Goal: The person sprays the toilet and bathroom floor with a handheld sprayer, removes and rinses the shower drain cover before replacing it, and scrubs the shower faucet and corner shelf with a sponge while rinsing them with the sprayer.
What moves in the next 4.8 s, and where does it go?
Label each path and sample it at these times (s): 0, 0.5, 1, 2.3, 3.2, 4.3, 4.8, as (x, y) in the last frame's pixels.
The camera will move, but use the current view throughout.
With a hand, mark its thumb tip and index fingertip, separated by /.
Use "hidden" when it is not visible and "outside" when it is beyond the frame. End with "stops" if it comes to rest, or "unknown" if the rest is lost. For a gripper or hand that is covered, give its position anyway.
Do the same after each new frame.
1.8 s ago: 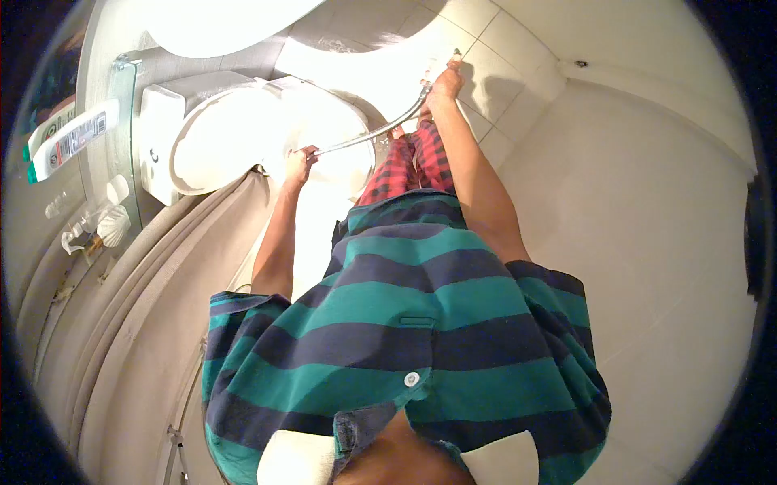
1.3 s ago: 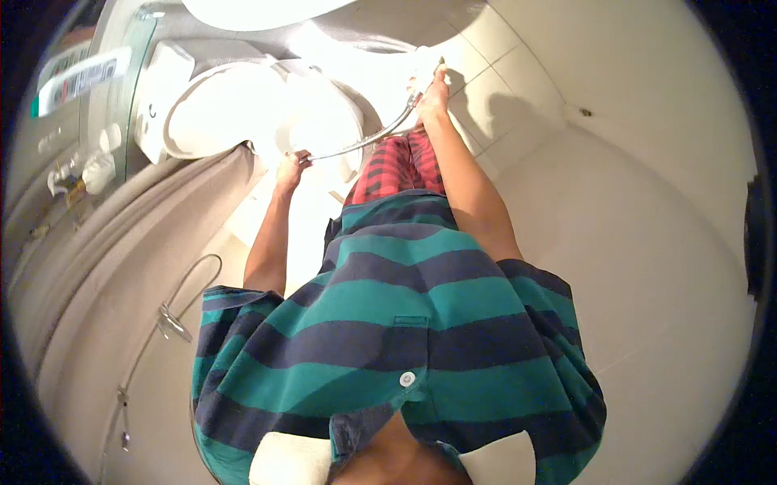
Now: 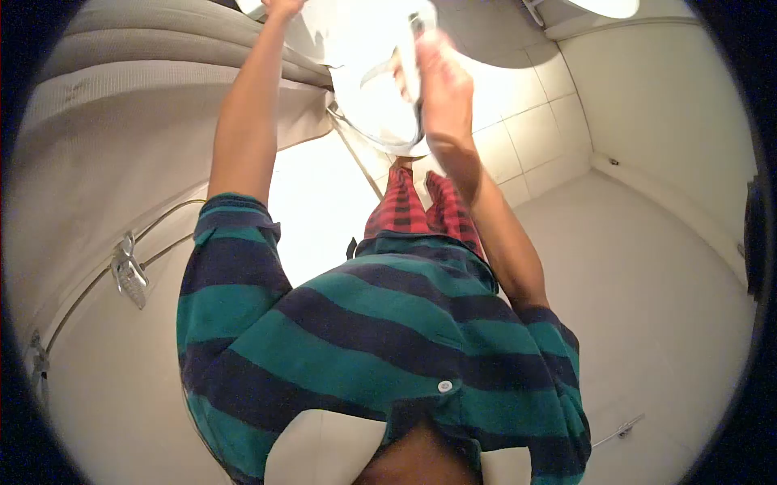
white handheld bidet sprayer: (414, 46) (366, 121) (308, 136) (223, 139) (425, 119) (326, 62) (300, 111)
white toilet lid: (318, 17) (298, 67) (287, 59) (250, 20) stops
white toilet seat: (374, 99) (374, 99) (374, 99) (374, 99) (380, 81) (318, 18) (317, 21)
beige shower curtain: (146, 97) (146, 97) (146, 97) (133, 186) (140, 113) stops
left hand: outside (336, 95)/(332, 70) (325, 82)/(323, 65) (254, 111)/(258, 114) (388, 97)/(393, 96) (276, 9)/(284, 7) outside
right hand: (418, 47)/(400, 58) (368, 140)/(363, 139) (321, 153)/(326, 135) (232, 152)/(238, 131) (429, 130)/(420, 131) (327, 71)/(327, 65) (303, 115)/(312, 107)

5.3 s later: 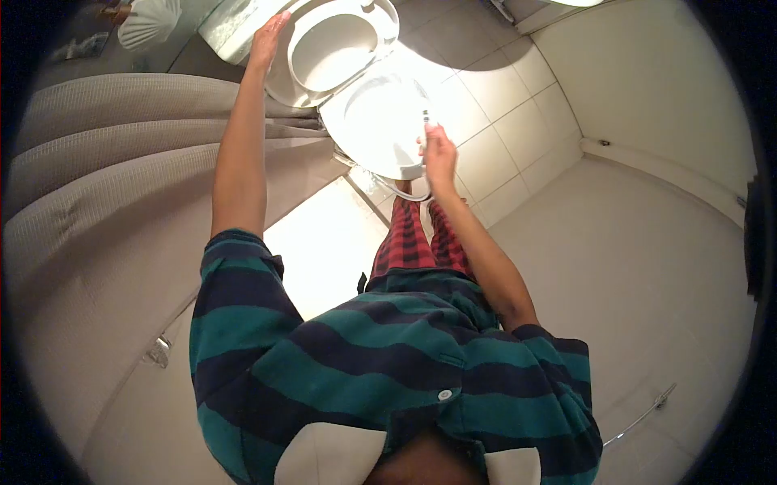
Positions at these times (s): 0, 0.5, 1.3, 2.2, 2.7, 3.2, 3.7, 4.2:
white handheld bidet sprayer: (424, 124) (423, 188) (452, 166) (412, 183) (457, 58) outside outside (340, 14)
white toilet lid: (311, 29) (311, 29) (311, 29) (311, 29) (317, 35) outside (322, 22) (327, 48)
white toilet seat: (331, 51) (331, 54) (351, 66) (387, 124) stops
beige shower curtain: (134, 158) (134, 158) (134, 158) (134, 158) (134, 158) (134, 158) (134, 158) (198, 247)
left hand: (286, 15)/(288, 16) (277, 24)/(275, 22) (326, 73)/(315, 67) (381, 132)/(387, 129) (284, 35)/(264, 23) (279, 21)/(276, 7) (268, 32)/(247, 12) (251, 213)/(250, 212)
right hand: (428, 130)/(424, 125) (431, 182)/(417, 186) (459, 164)/(445, 166) (425, 191)/(411, 192) (473, 69)/(448, 75) outside outside (356, 9)/(353, 27)

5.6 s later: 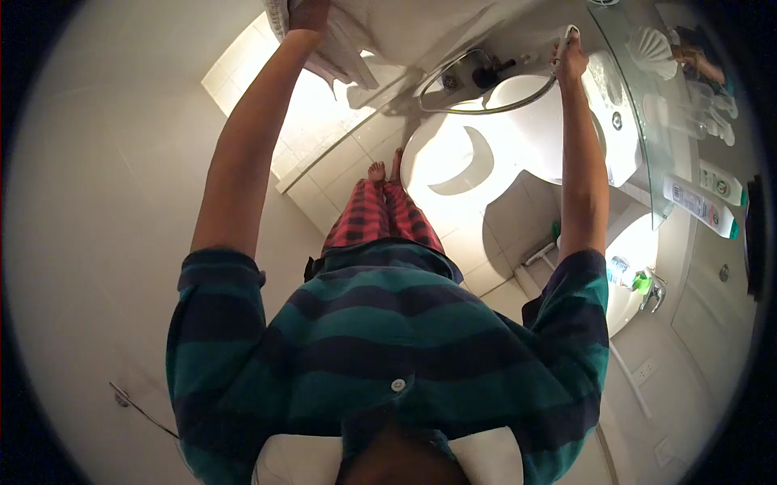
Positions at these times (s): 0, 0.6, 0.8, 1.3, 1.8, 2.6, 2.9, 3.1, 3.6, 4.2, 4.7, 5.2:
white handheld bidet sprayer: (566, 40) (546, 37) (545, 37) (566, 44) (562, 59) (423, 138) (398, 142) (385, 153) (265, 279) (256, 174) (271, 168) (251, 188)
beige shower curtain: (330, 46) (348, 49) (347, 48) (347, 53) (359, 52) (358, 53) (359, 56) (484, 16) outside stops
left hand: (321, 20)/(317, 6) (322, 14)/(321, 8) (318, 17)/(316, 13) (329, 15)/(329, 7) (338, 17)/(342, 6) (345, 16)/(354, 1) (354, 18)/(367, 3) (386, 61)/(409, 51) (253, 230)/(256, 223) (346, 303)/(351, 300) (352, 287)/(357, 283) (372, 302)/(375, 297)
right hand: (572, 31)/(558, 40) (553, 26)/(539, 35) (551, 27)/(539, 39) (565, 35)/(558, 52) (569, 48)/(555, 55) (435, 138)/(432, 133) (406, 143)/(411, 132) (387, 156)/(392, 146) (267, 266)/(260, 256) (247, 178)/(260, 171) (261, 171)/(274, 166) (253, 195)/(261, 193)

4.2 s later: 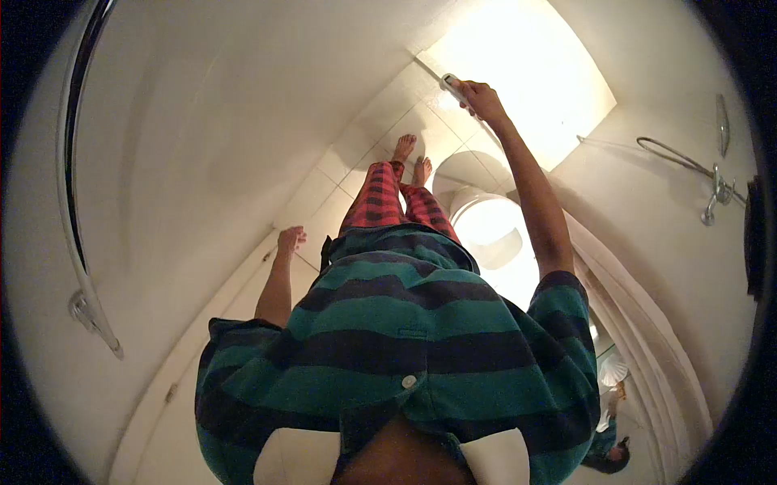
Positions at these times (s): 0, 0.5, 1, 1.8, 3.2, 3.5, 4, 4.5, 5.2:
white handheld bidet sprayer: (455, 89) (443, 87) (424, 76) (418, 169) (389, 200) (385, 222) (387, 237) (409, 173) (440, 129)
left hand: (300, 226)/(304, 226) (330, 229)/(333, 228) (329, 260)/(332, 256) (319, 318)/(321, 313) (382, 334)/(381, 327) (390, 337)/(390, 332) (389, 339)/(389, 333) (390, 337)/(390, 331) (307, 277)/(312, 272)
right hand: (453, 81)/(455, 89) (440, 78)/(442, 87) (422, 86)/(417, 88) (416, 163)/(421, 165) (382, 199)/(383, 199) (380, 223)/(383, 222) (380, 234)/(381, 233) (402, 177)/(404, 170) (444, 135)/(448, 126)

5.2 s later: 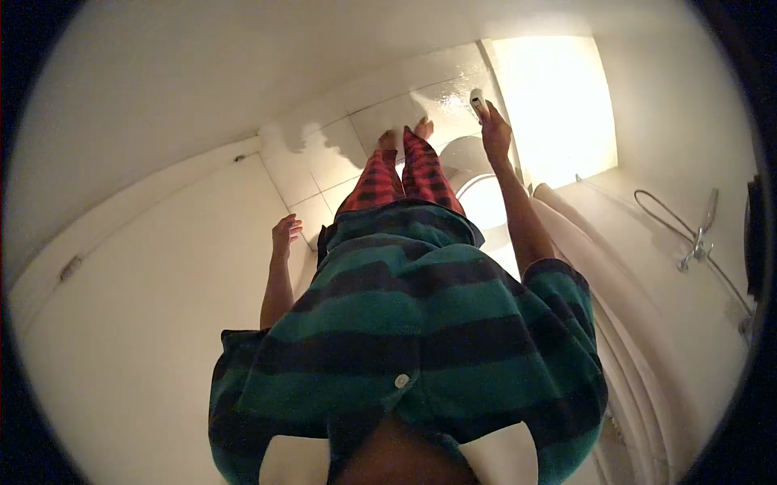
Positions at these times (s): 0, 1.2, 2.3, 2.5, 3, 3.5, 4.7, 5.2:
white handheld bidet sprayer: (480, 105) (572, 95) (673, 173) (680, 181) (686, 198) (677, 186) (652, 166) (639, 160)
left hand: (291, 217)/(296, 215) (495, 54)/(493, 57) (524, 6)/(523, 6) (540, 5)/outside outside outside (600, 2)/outside (600, 3)/outside
right hand: (483, 110)/(486, 106) (574, 111)/(576, 99) (674, 179)/(665, 166) (681, 194)/(673, 180) (687, 210)/(681, 198) (679, 194)/(674, 185) (652, 177)/(649, 165) (641, 170)/(640, 159)

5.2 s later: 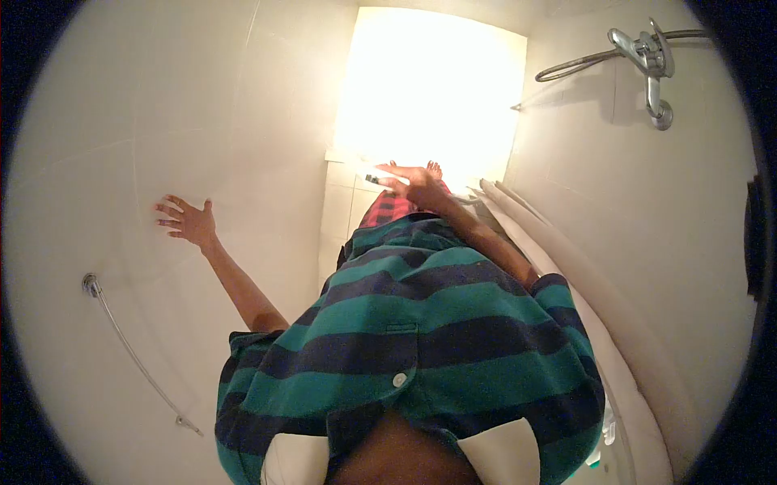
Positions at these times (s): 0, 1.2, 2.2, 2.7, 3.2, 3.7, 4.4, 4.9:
white handheld bidet sprayer: (374, 177) (377, 175) (440, 178) (400, 177) (354, 188) (312, 196) (359, 171) (358, 189)
left hand: (206, 199)/(166, 193) (275, 129)/(285, 120) (284, 238)/(288, 235) stops
right hand: (385, 182)/(381, 165) (367, 195)/(380, 171) (428, 201)/(461, 180) (404, 197)/(420, 167) (364, 204)/(369, 176) (323, 210)/(320, 186) (365, 182)/(371, 161) (366, 203)/(370, 181)

